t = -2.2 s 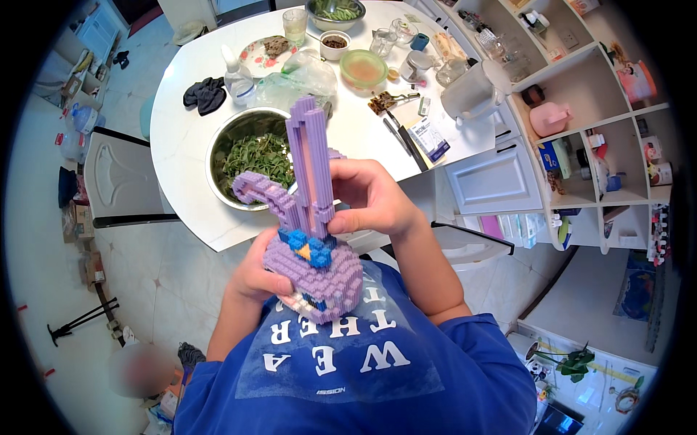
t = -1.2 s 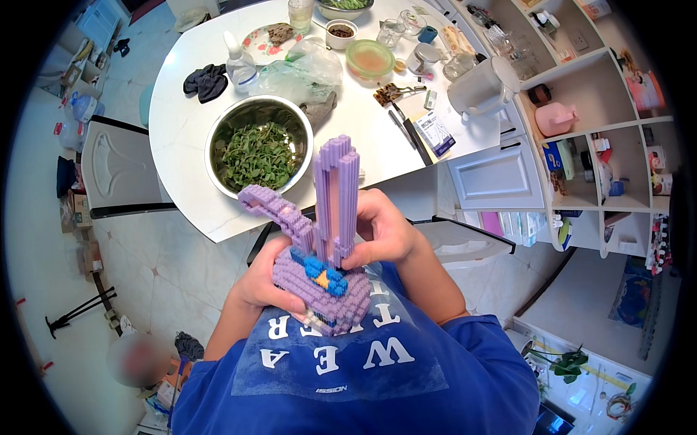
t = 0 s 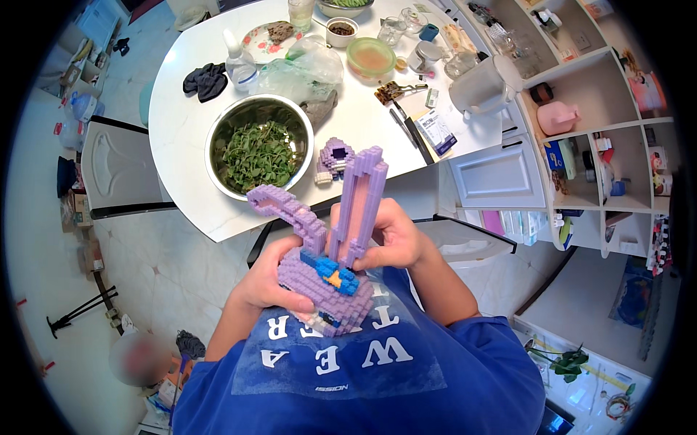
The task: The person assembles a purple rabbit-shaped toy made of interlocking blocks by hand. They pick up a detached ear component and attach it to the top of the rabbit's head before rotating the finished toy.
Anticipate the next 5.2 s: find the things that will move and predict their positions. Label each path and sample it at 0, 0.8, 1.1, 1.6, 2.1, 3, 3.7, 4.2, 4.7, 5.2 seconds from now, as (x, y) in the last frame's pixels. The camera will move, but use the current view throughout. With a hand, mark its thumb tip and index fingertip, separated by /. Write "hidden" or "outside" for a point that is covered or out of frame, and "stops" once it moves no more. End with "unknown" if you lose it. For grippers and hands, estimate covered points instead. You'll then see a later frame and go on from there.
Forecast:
purple block rabbit head with blue bow: (325, 287) (325, 281) (325, 280) (305, 240) (317, 211) (320, 214) (335, 201) (381, 141) (391, 130) (386, 132)
long purple and pink block ear piece: (362, 196) (360, 183) (393, 181) (365, 167) (380, 146) (381, 114) (403, 142) (449, 169) (460, 200) (450, 185)
short purple block ear base piece: (348, 247) (348, 239) (360, 239) (386, 124) (386, 124) (376, 119) (397, 140) (450, 168) (468, 193) (465, 182)
left hand: (310, 309)/(323, 245) (314, 304)/(320, 233) (314, 309)/(319, 226) (285, 260)/(297, 203) (305, 234)/(296, 192) (314, 239)/(293, 196) (340, 233)/(308, 183) (382, 161)/(355, 133) (388, 151)/(371, 117) (391, 193)/(381, 178)
right hand: (352, 271)/(344, 254) (355, 266)/(339, 246) (360, 265)/(339, 231) (369, 153)/(359, 157) (391, 143)/(388, 142) (369, 124)/(384, 121) (393, 137)/(393, 146) (438, 171)/(437, 176) (455, 203)/(445, 200) (446, 196)/(432, 179)

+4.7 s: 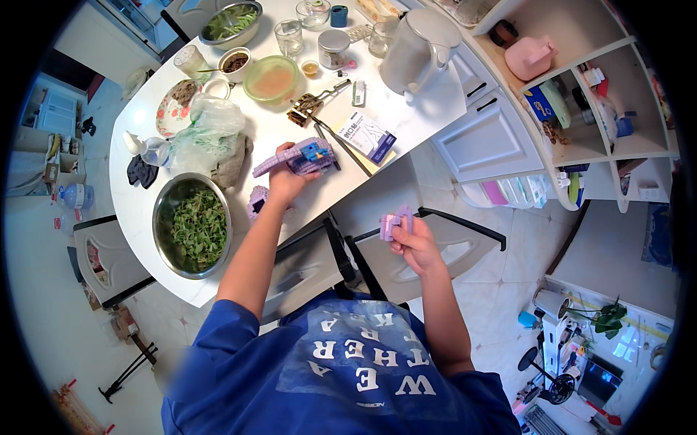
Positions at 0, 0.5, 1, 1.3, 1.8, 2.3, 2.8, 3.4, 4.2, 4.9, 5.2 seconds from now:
long purple and pink block ear piece: (404, 220) (374, 215) (343, 256) (322, 278) (300, 266) (290, 246) (286, 250) (279, 266) (276, 276) (266, 279) (266, 279)
short purple block ear base piece: (389, 227) (360, 232) (305, 292) (281, 324) (250, 325) (225, 315) (226, 315) (213, 319) (220, 325) (207, 315) (205, 314)
left hand: (320, 176)/(292, 146) (317, 237)/(307, 220) (294, 272)/(304, 255) (282, 286)/(294, 271) (256, 289)/(271, 274) (225, 273)/(258, 274) (230, 285)/(253, 272) (232, 297)/(235, 274) (233, 303)/(240, 279) (208, 289)/(225, 270) (215, 291)/(224, 269)
right hand: (395, 228)/(387, 222) (367, 234)/(351, 213) (320, 280)/(312, 255) (305, 297)/(294, 276) (310, 254)/(283, 262) (304, 222)/(280, 245) (288, 241)/(279, 248) (268, 269)/(270, 262) (268, 273)/(269, 272) (259, 275)/(256, 271) (257, 275)/(255, 273)

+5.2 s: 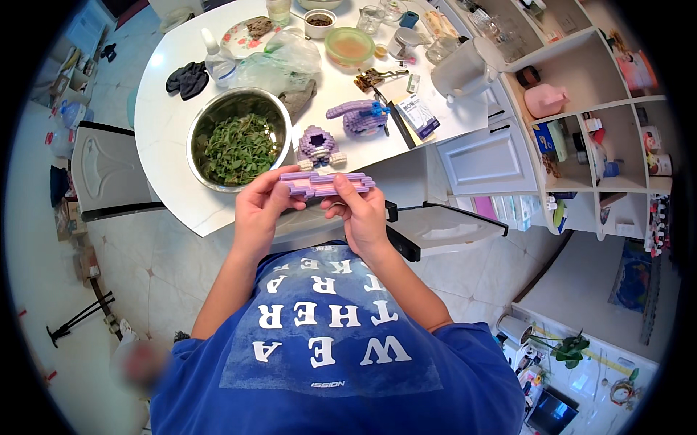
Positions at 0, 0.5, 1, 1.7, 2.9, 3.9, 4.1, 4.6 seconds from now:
long purple and pink block ear piece: (343, 185) (347, 186) (346, 190) (342, 175) (327, 173) (330, 168) (322, 180) (316, 181)
short purple block ear base piece: (297, 185) (299, 188) (299, 193) (310, 205) (302, 206) (311, 199) (307, 213) (300, 213)
left hand: (287, 183)/(296, 168) (300, 195)/(301, 170) (301, 202)/(300, 173) (318, 222)/(305, 194) (309, 217)/(296, 197) (312, 206)/(313, 192) (287, 182)/(327, 204) (296, 182)/(319, 194)
right hand: (340, 176)/(329, 180) (347, 178)/(333, 181) (347, 182)/(333, 184) (338, 172)/(333, 180) (317, 169)/(319, 182) (318, 169)/(323, 177) (310, 180)/(317, 184) (306, 179)/(310, 184)

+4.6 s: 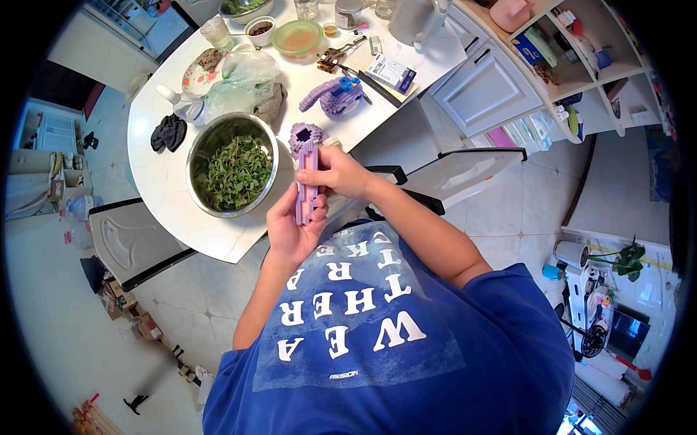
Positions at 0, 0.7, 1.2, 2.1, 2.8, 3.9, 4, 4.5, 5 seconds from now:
long purple and pink block ear piece: (308, 174) (311, 183) (310, 184) (332, 173) (397, 61) (368, 63) stops
short purple block ear base piece: (305, 209) (308, 216) (306, 216) (323, 201) (379, 82) (350, 77) stops
left hand: (291, 182)/(316, 185) (294, 191)/(316, 191) (297, 190)/(313, 190) (300, 171)/(334, 178) (358, 135)/(341, 119) (351, 107)/(327, 84) stops
right hand: (296, 175)/(304, 179) (301, 185)/(304, 189) (301, 187)/(303, 192) (325, 202)/(323, 183) (379, 84)/(377, 72) (353, 82)/(348, 72) (354, 81)/(349, 72) (355, 82)/(347, 72) (363, 77)/(344, 72)

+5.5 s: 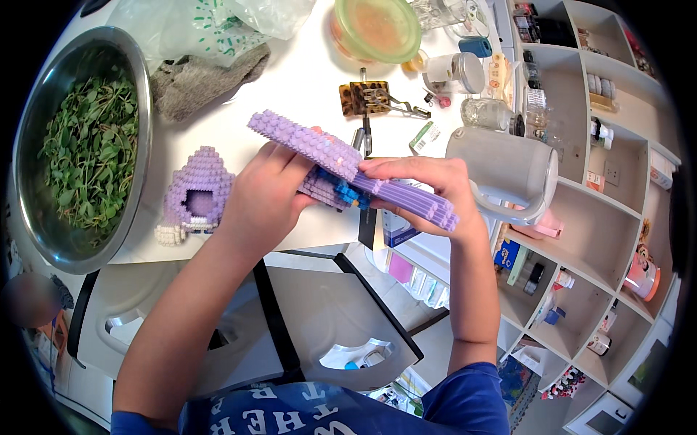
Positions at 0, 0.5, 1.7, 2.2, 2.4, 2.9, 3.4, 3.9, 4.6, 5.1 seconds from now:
purple block rabbit head with blue bow: (325, 178) (325, 179) (313, 192) (313, 189) (313, 190) (315, 192) (314, 190) (313, 182) (316, 169) (348, 195)
purple block rabbit body with white feet: (198, 196) (198, 196) (198, 196) (198, 196) (198, 196) (198, 196) (198, 196) (198, 196) (198, 186) (212, 184)
long purple and pink block ear piece: (419, 203) (419, 205) (391, 241) (386, 242) (385, 241) (390, 244) (386, 241) (377, 211) (375, 191) (451, 223)
short purple block ear base piece: (370, 185) (369, 185) (349, 211) (348, 212) (348, 211) (350, 212) (348, 211) (349, 195) (347, 184) (410, 215)
left hand: (311, 197)/(327, 143) (310, 196)/(328, 143) (309, 214)/(336, 151) (311, 216)/(337, 151) (311, 215)/(336, 151) (313, 216)/(337, 152) (313, 217)/(334, 151) (250, 302)/(227, 246) (217, 225)/(156, 172) (228, 208)/(180, 161)
right hand: (380, 202)/(372, 170) (389, 203)/(371, 176) (359, 222)/(356, 192) (357, 224)/(353, 195) (354, 223)/(350, 192) (357, 219)/(355, 193) (355, 216)/(352, 189) (301, 230)/(364, 188) (295, 184)/(351, 158) (329, 226)/(392, 182)

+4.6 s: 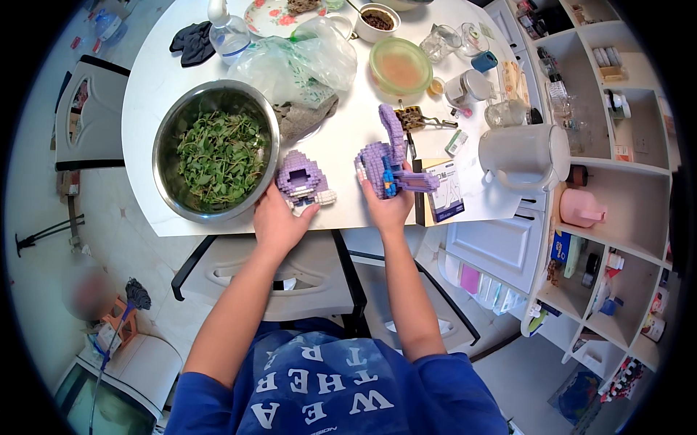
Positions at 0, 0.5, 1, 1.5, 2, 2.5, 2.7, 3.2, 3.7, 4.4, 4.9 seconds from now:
purple block rabbit head with blue bow: (378, 170) (398, 179) (409, 176) (372, 161) (357, 160) (391, 182) (380, 191) (357, 210) (346, 226) (306, 248) (298, 283)
purple block rabbit body with white feet: (302, 181) (309, 182) (317, 194) (303, 238) (300, 221) (304, 239) (298, 249) (262, 335) (233, 356) (207, 376) (195, 372)
long purple and pink block ear piece: (419, 182) (470, 192) (516, 170) hidden hidden hidden hidden hidden hidden hidden hidden
short purple block ear base piece: (400, 178) (439, 188) (473, 173) (390, 179) (329, 185) stops
left hand: (313, 207)/(271, 173) (320, 199)/(286, 169) (325, 211)/(298, 180) (308, 243)/(310, 225) (308, 232)/(299, 205) (302, 248)/(306, 217) (293, 257)/(304, 218) (230, 336)/(290, 284) (206, 323)/(270, 299) (157, 367)/(251, 299) (142, 324)/(231, 307)
right hand: (365, 180)/(401, 161) (387, 198)/(427, 170) (405, 198)/(421, 165) (376, 175)/(382, 148) (353, 171)/(369, 149) (380, 202)/(426, 169) (368, 215)/(419, 173) (343, 233)/(393, 190) (353, 259)/(368, 206) (342, 273)/(315, 235) (327, 306)/(308, 264)

